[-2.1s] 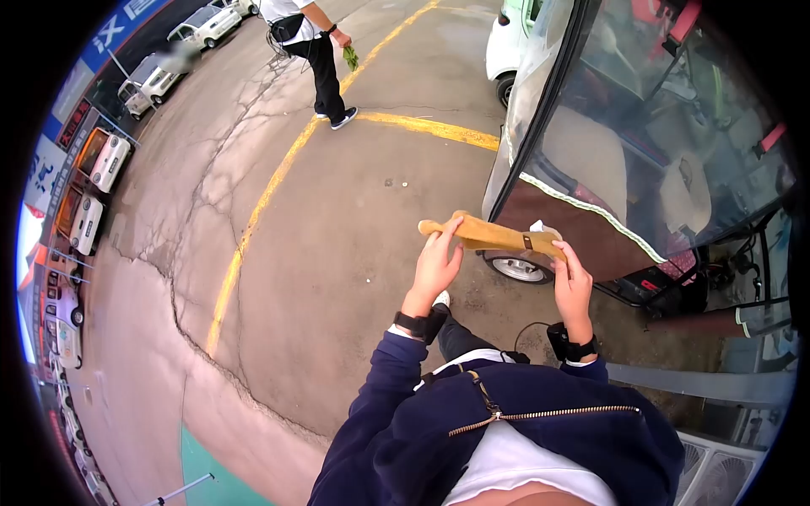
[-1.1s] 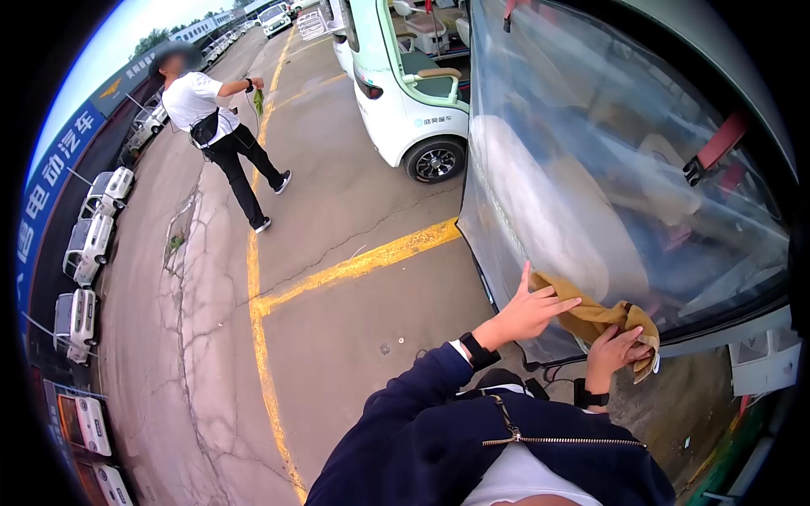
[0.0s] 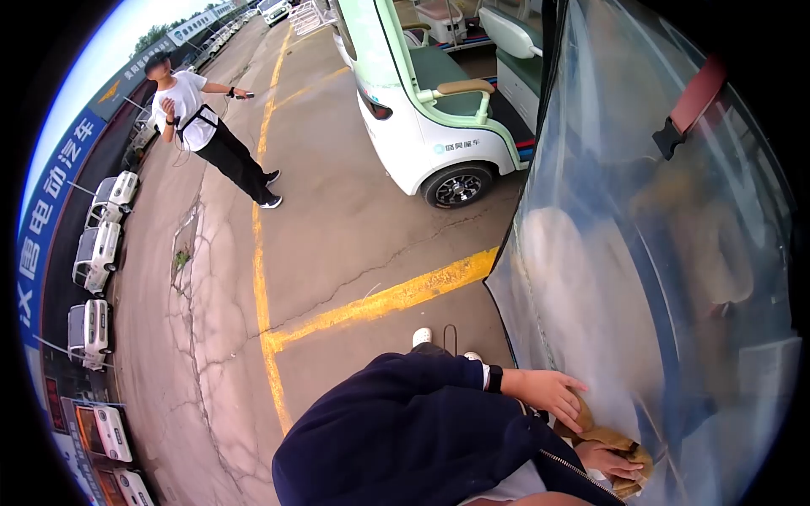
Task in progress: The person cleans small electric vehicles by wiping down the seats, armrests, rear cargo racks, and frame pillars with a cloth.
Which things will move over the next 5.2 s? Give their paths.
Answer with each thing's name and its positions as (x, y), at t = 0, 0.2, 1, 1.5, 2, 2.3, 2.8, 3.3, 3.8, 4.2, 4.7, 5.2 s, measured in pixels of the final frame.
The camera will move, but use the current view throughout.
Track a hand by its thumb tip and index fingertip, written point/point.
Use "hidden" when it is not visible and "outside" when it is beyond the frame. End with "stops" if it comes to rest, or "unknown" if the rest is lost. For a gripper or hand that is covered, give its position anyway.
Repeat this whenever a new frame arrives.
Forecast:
mustard-brown cleaning cloth: (607, 439) (608, 384) (537, 154) (506, 182) (451, 88) (442, 75) (454, 93) (456, 79) (480, 74) (444, 60) (433, 83) (418, 76)
left hand: (560, 412)/(583, 430) (543, 369)/(572, 385) (506, 166)/(519, 132) (471, 203)/(488, 183) (426, 101)/(429, 79) (439, 87)/(434, 70) (447, 90)/(441, 92) (464, 86)/(456, 81) (468, 71)/(465, 66) (444, 68)/(442, 59) (429, 90)/(420, 87) (414, 79)/(405, 75)
right hand: (622, 440)/(644, 452) (617, 387)/(642, 375) (574, 154)/(602, 136) (494, 183)/(512, 164) (488, 106)/(495, 92) (454, 74)/(461, 60) (446, 77)/(450, 82) (467, 72)/(469, 72) (508, 74)/(506, 75) (481, 63)/(481, 65) (435, 84)/(432, 75) (420, 77)/(418, 71)

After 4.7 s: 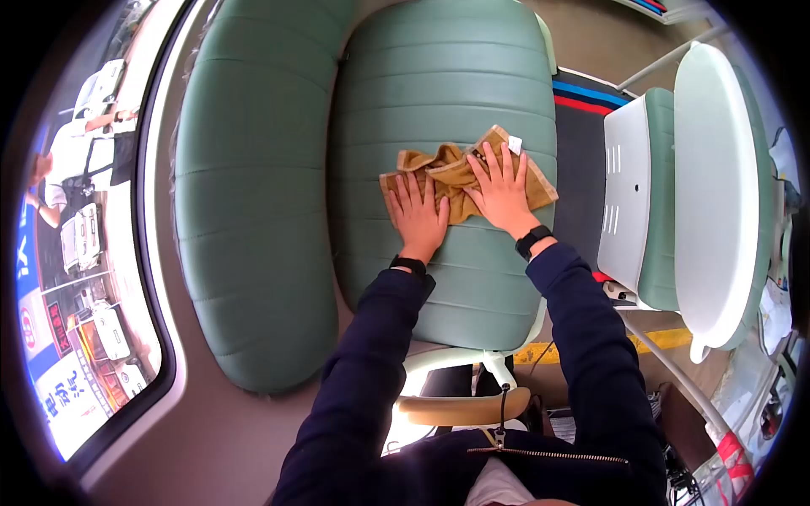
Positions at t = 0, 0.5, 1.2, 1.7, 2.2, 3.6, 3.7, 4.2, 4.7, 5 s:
mustard-brown cleaning cloth: (463, 180) (441, 112) (466, 184) (499, 319) (514, 396) (283, 463) (278, 447) (197, 358) (186, 326) (154, 282)
left hand: (444, 199)/(427, 176) (426, 121)/(411, 92) (446, 203)/(437, 175) (489, 344)/(480, 331) (497, 418)/(495, 399) (279, 455)/(270, 442) (278, 431)/(269, 412) (209, 387)/(213, 362) (188, 320)/(205, 315) (164, 279)/(171, 268)
right hand: (466, 190)/(469, 154) (443, 119)/(448, 91) (463, 206)/(471, 175) (506, 309)/(520, 295) (526, 390)/(538, 383) (279, 475)/(275, 464) (267, 470)/(264, 461) (224, 385)/(219, 372) (181, 339)/(173, 333) (150, 312)/(142, 304)

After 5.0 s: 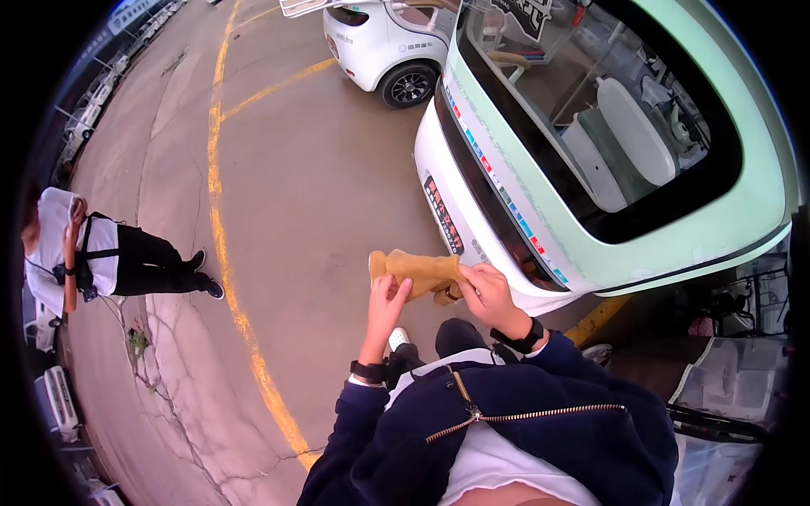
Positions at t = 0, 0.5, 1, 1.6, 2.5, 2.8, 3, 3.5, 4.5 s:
mustard-brown cleaning cloth: (420, 272) (572, 159) (548, 148) (432, 68) (397, 5) outside outside outside outside
left hand: (411, 283)/(406, 276) (540, 171)/(557, 157) (543, 152)/(549, 141) (417, 91)/(425, 72) outside outside outside outside outside
right hand: (457, 285)/(453, 271) (586, 222)/(619, 208) (550, 166)/(563, 156) (438, 82)/(445, 67) (401, 9)/(401, 4) (400, 3)/outside (389, 0)/outside outside outside

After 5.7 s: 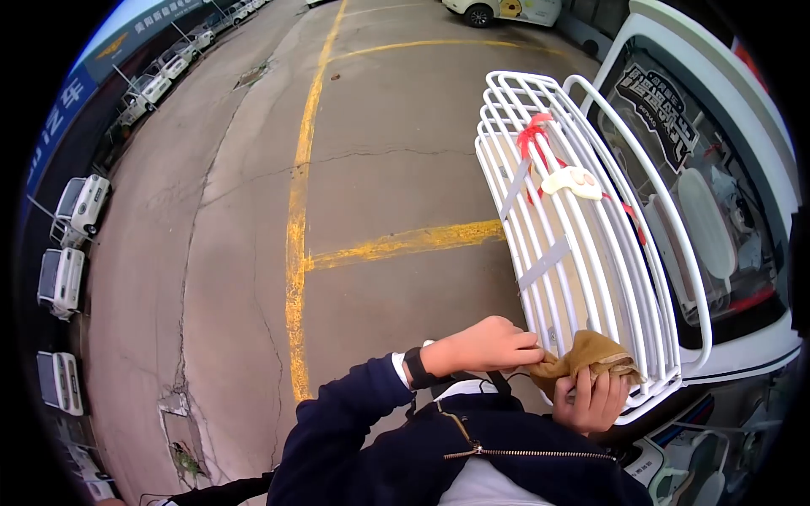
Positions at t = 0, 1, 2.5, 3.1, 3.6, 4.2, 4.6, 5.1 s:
mustard-brown cleaning cloth: (585, 359) (524, 162) (553, 61) (562, 74) (519, 60) (506, 98) (521, 54) (503, 77)
white barred cargo rack lid: (586, 221) (586, 221) (640, 101) (646, 112) (621, 111) stops
left hand: (519, 360)/(533, 352) (452, 152)/(465, 143) (580, 38)/(584, 35) (602, 58)/(610, 55) (548, 58)/(554, 52) (517, 73)/(526, 74) (551, 40)/(555, 43) (492, 54)/(498, 48)
right hand: (576, 378)/(586, 363) (573, 203)/(583, 179) (508, 91)/(519, 82) (509, 97)/(519, 97) (497, 67)/(508, 64) (467, 134)/(490, 137) (526, 67)/(537, 50) (474, 118)/(491, 125)

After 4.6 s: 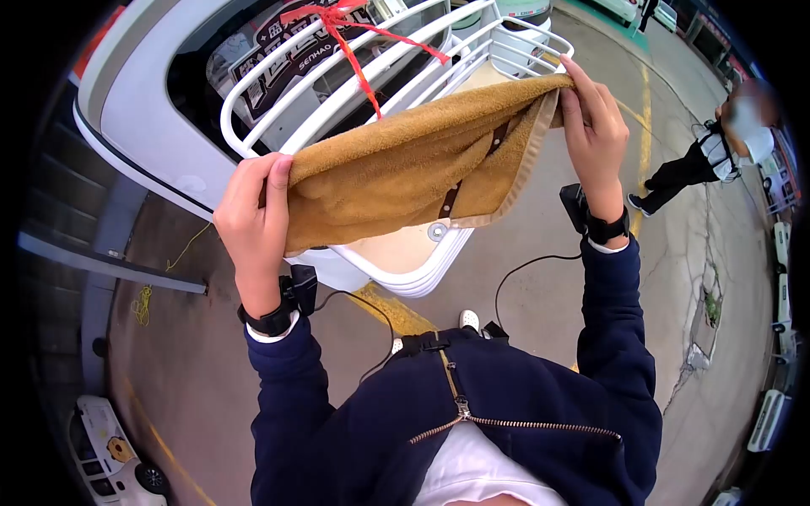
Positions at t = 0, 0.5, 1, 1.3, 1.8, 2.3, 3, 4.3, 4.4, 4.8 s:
mustard-brown cleaning cloth: (418, 164) (426, 221) (438, 250) (409, 185) (430, 258) (442, 242) (469, 200) (410, 231) (408, 230) (415, 226)
left hand: (285, 158)/(280, 160) (366, 288)/(365, 265) (376, 306)/(387, 289) (298, 186)/(309, 169) (391, 307)/(384, 247) (456, 253)/(425, 268) (469, 195)/(458, 202) (422, 271)/(417, 255) (426, 273)/(413, 255) (418, 269)/(424, 256)
right hand: (561, 88)/(561, 59) (548, 192)/(536, 174) (545, 220)/(541, 196) (567, 98)/(566, 85) (537, 186)/(524, 180) (453, 208)/(462, 207) (486, 156)/(492, 158) (230, 367)/(136, 375) (328, 265)/(255, 239) (435, 233)/(439, 236)

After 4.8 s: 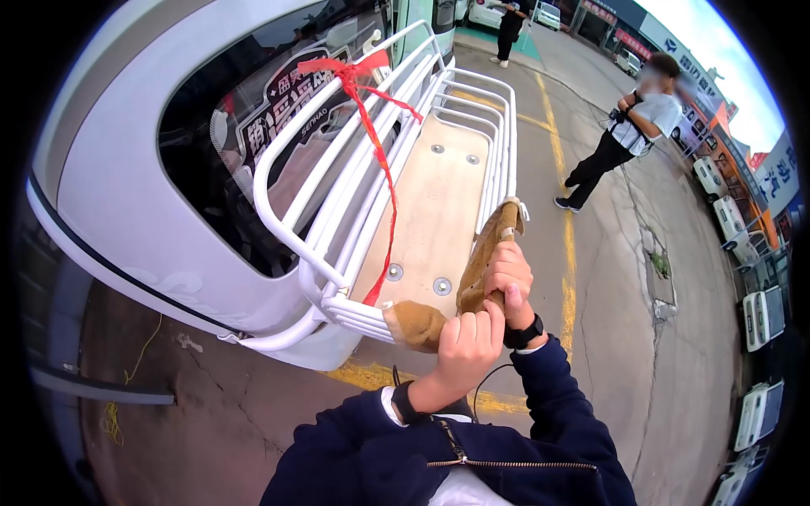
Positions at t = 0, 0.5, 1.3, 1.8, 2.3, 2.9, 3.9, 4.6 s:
mustard-brown cleaning cloth: (471, 285) (487, 264) (517, 167) (514, 118) (512, 102) (513, 93) (495, 87) (474, 73)
left hand: (483, 321)/(486, 308) (506, 253)/(502, 238) (516, 156)/(504, 142) (514, 108)/(504, 96) (510, 93)/(501, 92) (506, 90)/(501, 93) (487, 90)/(509, 95) (450, 79)/(464, 75)
right hand: (501, 286)/(491, 287) (510, 232)/(500, 223) (516, 152)/(507, 143) (513, 100)/(508, 99) (509, 90)/(505, 92) (511, 88)/(506, 92) (493, 82)/(501, 82) (458, 64)/(462, 64)

